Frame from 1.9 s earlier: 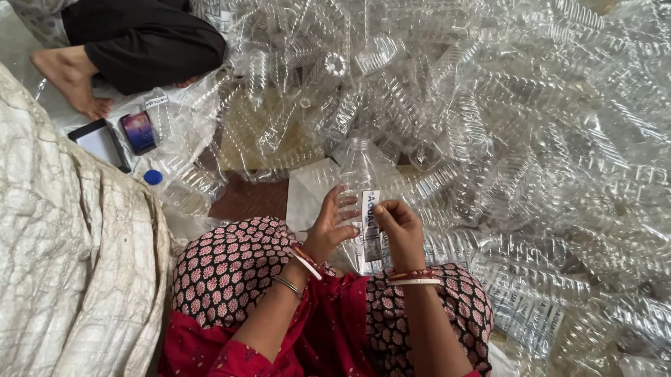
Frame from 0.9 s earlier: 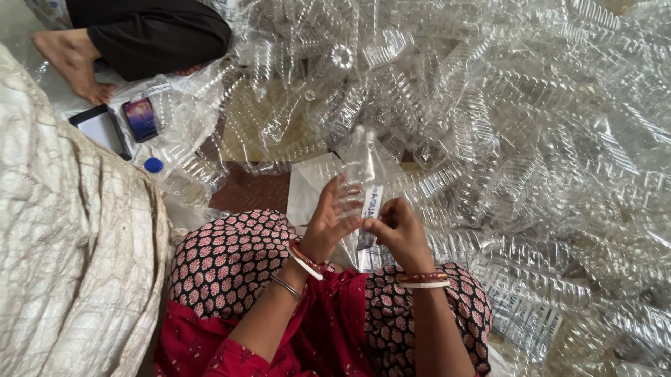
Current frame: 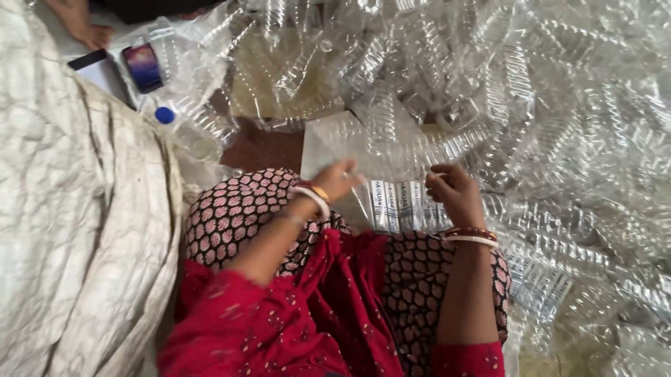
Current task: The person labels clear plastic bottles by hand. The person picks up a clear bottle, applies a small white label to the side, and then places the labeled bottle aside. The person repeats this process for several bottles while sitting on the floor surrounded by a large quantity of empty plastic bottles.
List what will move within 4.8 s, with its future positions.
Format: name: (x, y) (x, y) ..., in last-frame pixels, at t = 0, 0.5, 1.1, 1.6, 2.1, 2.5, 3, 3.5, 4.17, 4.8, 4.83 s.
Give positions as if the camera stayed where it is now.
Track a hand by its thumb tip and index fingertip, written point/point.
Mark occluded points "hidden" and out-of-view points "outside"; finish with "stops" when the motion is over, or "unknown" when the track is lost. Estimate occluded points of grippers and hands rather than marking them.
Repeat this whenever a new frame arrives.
clear plastic bottle: (384, 126) (384, 126) (384, 126) (384, 126) (384, 126) (384, 126) (384, 126) (384, 126) (384, 114) (388, 157) (387, 157)
white printed label: hidden hidden hidden hidden hidden hidden (417, 186) (406, 181) (432, 172) (400, 184) (398, 185)
clear backing sheet of labels: (393, 206) (403, 208) (412, 210) (412, 211) (406, 210) (403, 211) (399, 208) (413, 213) stops
left hand: (358, 180)/(350, 162) (389, 183)/(392, 186) (393, 190)/(397, 187) (398, 194)/(404, 185) (390, 186)/(399, 179) (393, 184)/(397, 184) (378, 184)/(380, 182) (399, 171)/(396, 150) (403, 115)/(381, 85) (388, 188)/(382, 144) (390, 189)/(384, 144)
right hand: (429, 176)/(430, 168) (396, 191)/(402, 188) (404, 185)/(408, 185) (406, 186)/(410, 183) (412, 182)/(409, 184) (405, 186)/(405, 186) (437, 177)/(431, 177) (411, 174)/(409, 169) (437, 168)/(436, 166) (410, 175)/(407, 177) (408, 176)/(405, 178)

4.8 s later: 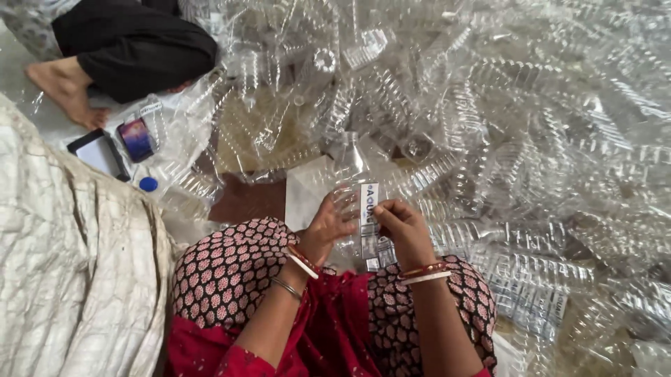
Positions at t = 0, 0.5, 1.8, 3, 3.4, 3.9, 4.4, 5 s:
clear plastic bottle: (353, 195) (359, 193) (331, 163) hidden hidden hidden hidden hidden
white printed label: (369, 219) (370, 219) (342, 188) hidden hidden hidden hidden hidden
clear backing sheet of labels: (377, 251) (377, 251) (377, 251) (386, 233) (388, 232) (384, 237) (385, 246) (391, 234)
left hand: (356, 225)/(351, 182) (360, 229)/(351, 179) (312, 189)/(305, 153) (376, 238)/(367, 236) (380, 226)/(374, 211) (380, 219)/(376, 219) (384, 218)/(386, 218) (379, 218)/(381, 215)
right hand: (377, 210)/(375, 212) (378, 211)/(376, 213) (397, 213)/(396, 210) (392, 213)/(390, 209) (389, 215)/(388, 211) (389, 221)/(389, 216) (383, 223)/(392, 219) (419, 199)/(415, 199)

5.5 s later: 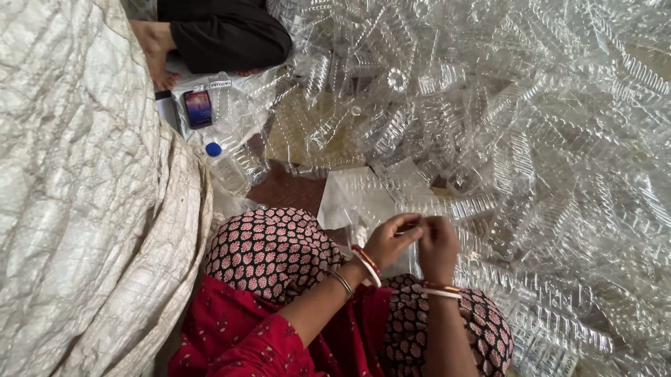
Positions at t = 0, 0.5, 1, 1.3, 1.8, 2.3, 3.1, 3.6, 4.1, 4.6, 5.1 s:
clear plastic bottle: (380, 186) (380, 186) (380, 186) (377, 192) (383, 191) (398, 206) (420, 209) (420, 209) (409, 210) hidden hidden
white printed label: (421, 232) (406, 238) (479, 233) (473, 230) (434, 226) (409, 233) (423, 243) (422, 242) (410, 246) hidden hidden
left hand: (415, 231)/(415, 219) (398, 223)/(404, 219) (384, 205)/(375, 187) (369, 203)/(366, 177) (372, 213)/(360, 184) (389, 229)/(384, 193) (407, 242)/(402, 193) (408, 249)/(401, 194) (401, 242)/(393, 194) (203, 63)/(211, 32) (389, 238)/(383, 210)
right hand: (426, 224)/(428, 222) (414, 233)/(413, 230) (492, 228)/(495, 228) (487, 226)/(488, 225) (444, 216)/(442, 216) (419, 221)/(416, 221) (434, 232)/(429, 232) (432, 233)/(430, 231) (408, 237)/(416, 242) (392, 251)/(398, 239) (417, 240)/(428, 232)

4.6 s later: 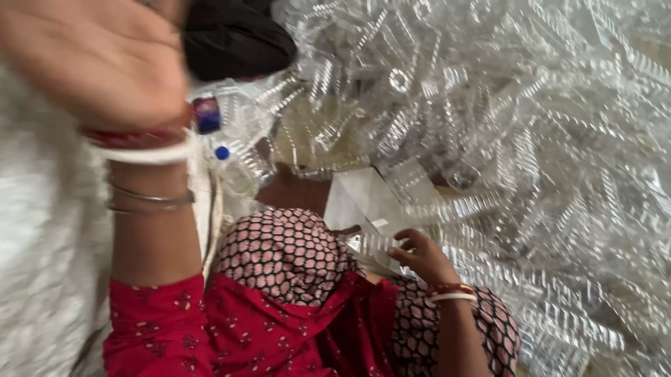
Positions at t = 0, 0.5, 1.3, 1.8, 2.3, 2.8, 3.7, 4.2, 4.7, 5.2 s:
clear backing sheet of labels: hidden (406, 258) (409, 253) (399, 249) (400, 250) (400, 249) (392, 237) (403, 249) (405, 246) (418, 258)
left hand: (191, 76)/(198, 46) (388, 238)/(381, 211) (382, 235)/(380, 231) (389, 246)/(386, 231) (386, 241)/(388, 236) (375, 228)/(379, 229) (354, 217)/(353, 215) (374, 229)/(377, 229) (374, 233)/(358, 211) (375, 244)/(362, 222)
right hand: (390, 252)/(397, 239) (415, 239)/(426, 231) (381, 254)/(393, 234) (382, 243)/(394, 214) (384, 246)/(386, 221) (384, 245)/(389, 222) (393, 241)/(399, 215) (390, 237)/(388, 228) (378, 245)/(375, 240) (456, 245)/(456, 234)

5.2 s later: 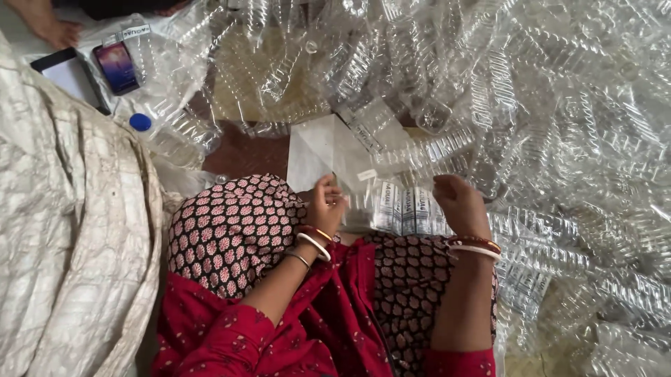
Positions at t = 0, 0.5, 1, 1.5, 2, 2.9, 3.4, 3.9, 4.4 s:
clear plastic bottle: (359, 213) (359, 213) (359, 213) (359, 213) (359, 213) (359, 213) (359, 213) (373, 214) (344, 165)
white printed label: hidden hidden hidden (407, 196) (410, 203) (404, 184) (404, 185) (397, 188) (374, 197)
clear backing sheet of labels: (394, 207) (396, 210) (398, 218) (399, 221) (397, 218) (391, 209) (382, 207) (410, 198) (410, 198)
left hand: (348, 197)/(332, 174) (398, 197)/(385, 176) (393, 197)/(388, 196) (387, 197)/(393, 195) (400, 195)/(397, 168) (320, 216)/(309, 202) (342, 180)/(342, 167) (378, 226)/(366, 189) (343, 196)/(342, 163)
right hand: (434, 189)/(433, 177) (414, 197)/(414, 186) (404, 199)/(407, 197) (414, 194)/(411, 196) (422, 171)/(423, 172) (412, 172)/(413, 168) (411, 175)/(412, 172) (404, 177)/(404, 174) (380, 185)/(379, 184)

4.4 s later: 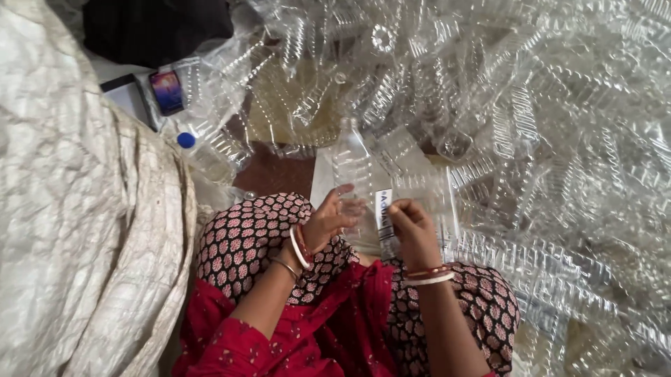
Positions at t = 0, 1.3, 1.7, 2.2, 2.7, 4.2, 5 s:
clear plastic bottle: (358, 188) (239, 71) hidden hidden hidden hidden hidden
white printed label: (385, 221) (268, 77) hidden hidden hidden hidden hidden
clear backing sheet of labels: (419, 207) (419, 207) (419, 207) (415, 230) (389, 229) (362, 234) (373, 240)
left hand: (355, 218)/(356, 187) (269, 146)/(251, 138) (325, 168)/(311, 151) (369, 214)/(372, 227) (355, 215)/(367, 211) (363, 220)/(369, 221) (368, 225)/(379, 221)
right hand: (392, 209)/(391, 209) (402, 208)/(407, 195) (446, 209)/(461, 197) (336, 243)/(329, 237) (368, 226)/(380, 220) (369, 232)/(379, 227) (382, 222)/(385, 222)

